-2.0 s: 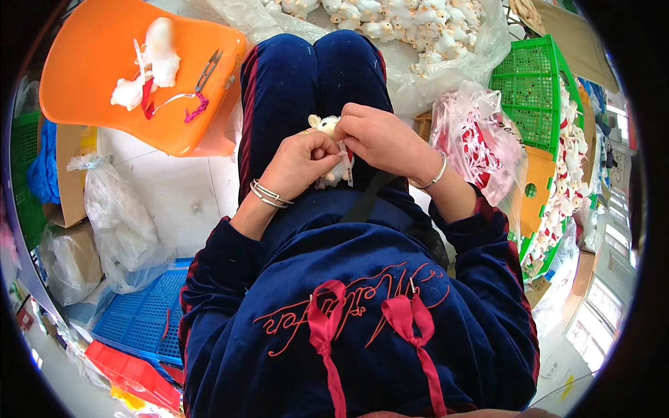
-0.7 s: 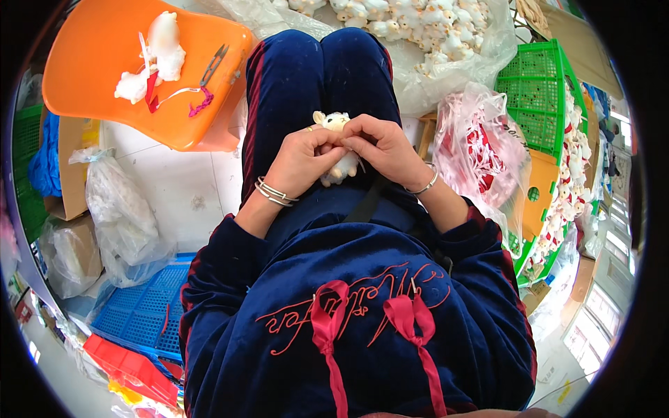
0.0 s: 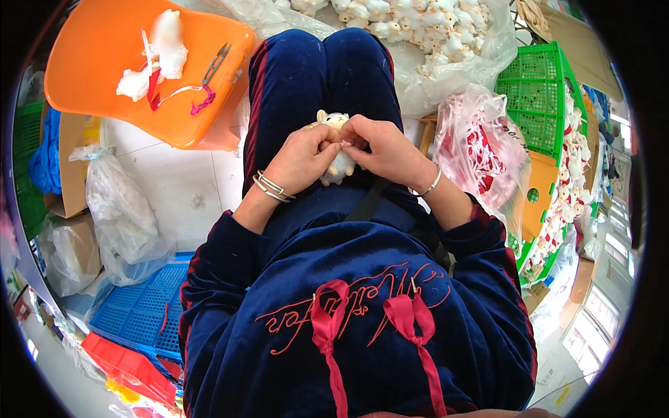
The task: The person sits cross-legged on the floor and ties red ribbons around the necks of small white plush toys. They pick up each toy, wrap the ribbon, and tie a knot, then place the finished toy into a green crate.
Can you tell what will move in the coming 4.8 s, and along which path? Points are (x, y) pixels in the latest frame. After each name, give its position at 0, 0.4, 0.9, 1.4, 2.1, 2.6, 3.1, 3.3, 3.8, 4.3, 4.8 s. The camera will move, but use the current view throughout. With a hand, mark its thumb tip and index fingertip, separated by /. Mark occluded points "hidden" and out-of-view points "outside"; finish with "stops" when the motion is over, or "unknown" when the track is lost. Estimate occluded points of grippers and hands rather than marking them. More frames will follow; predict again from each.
red ribbon with pale pink ties: (343, 144) (342, 142) (337, 149) (337, 154) (335, 157) (333, 159) (332, 161) (337, 153) (333, 149) (340, 147) (344, 148)
left hand: (338, 146)/(337, 146) (337, 146)/(334, 144) (330, 153)/(331, 152) (333, 154)/(333, 156) (328, 156)/(333, 149) (323, 151)/(323, 148) (329, 153)/(323, 147) (329, 152)/(321, 147) (311, 120)/(311, 138) (332, 138)/(314, 147) (329, 147)/(319, 150)
right hand: (345, 151)/(347, 142) (345, 147)/(349, 143) (343, 156)/(344, 150) (344, 159)/(344, 153) (343, 157)/(344, 152) (343, 157)/(343, 150) (341, 156)/(344, 148) (343, 157)/(349, 149) (357, 148)/(361, 141) (355, 142)/(355, 141) (349, 168)/(349, 162)

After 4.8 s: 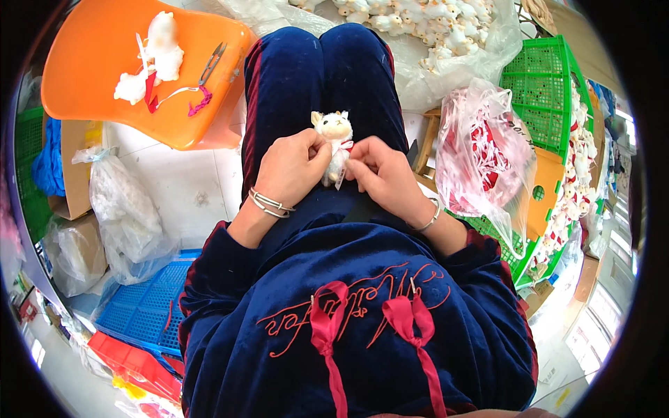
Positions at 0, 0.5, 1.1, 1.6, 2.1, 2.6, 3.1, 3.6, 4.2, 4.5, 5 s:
small white plush toy: (334, 148) (334, 149) (336, 148) (337, 148) (334, 148) (336, 148) (333, 148) (334, 148) (332, 145) (342, 142) (621, 170)
left hand: (328, 146)/(318, 149) (327, 150)/(320, 151) (345, 143)/(328, 157) (342, 147)/(323, 158) (340, 150)/(326, 155) (330, 149)/(324, 157) (317, 147)/(316, 147) (338, 147)/(318, 137) (334, 143)/(314, 131) (337, 140)/(323, 125) (310, 124)/(316, 118)
right hand: (348, 168)/(349, 161) (348, 143)/(352, 140) (354, 158)/(358, 153) (358, 159)/(356, 153) (346, 152)/(345, 147) (349, 141)/(353, 147) (366, 138)/(359, 146) (357, 152)/(353, 152) (348, 162)/(357, 168) (344, 166)/(358, 131) (584, 193)/(576, 174)

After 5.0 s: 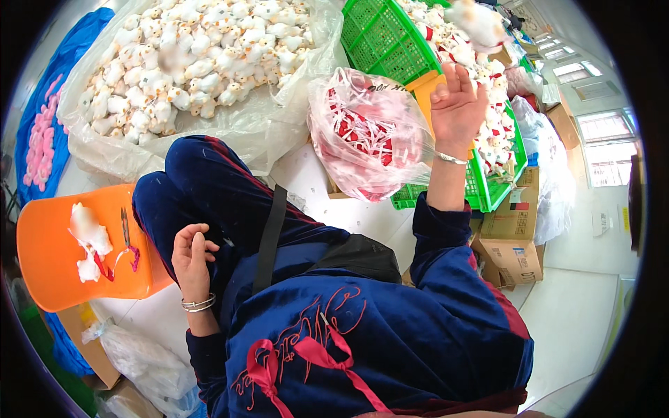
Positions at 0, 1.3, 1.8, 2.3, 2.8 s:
red ribbon with pale pink ties: hidden (333, 127) (216, 199) (198, 222) (188, 229)
left hand: (199, 231)/(202, 224) (227, 231)/(218, 211) (215, 233)/(216, 220) (191, 247)/(188, 241) (173, 239)/(175, 229)
right hand: (463, 83)/(440, 77) (355, 111)/(340, 125) (231, 131)/(215, 157) (213, 161)/(214, 161) (199, 213)/(192, 212)

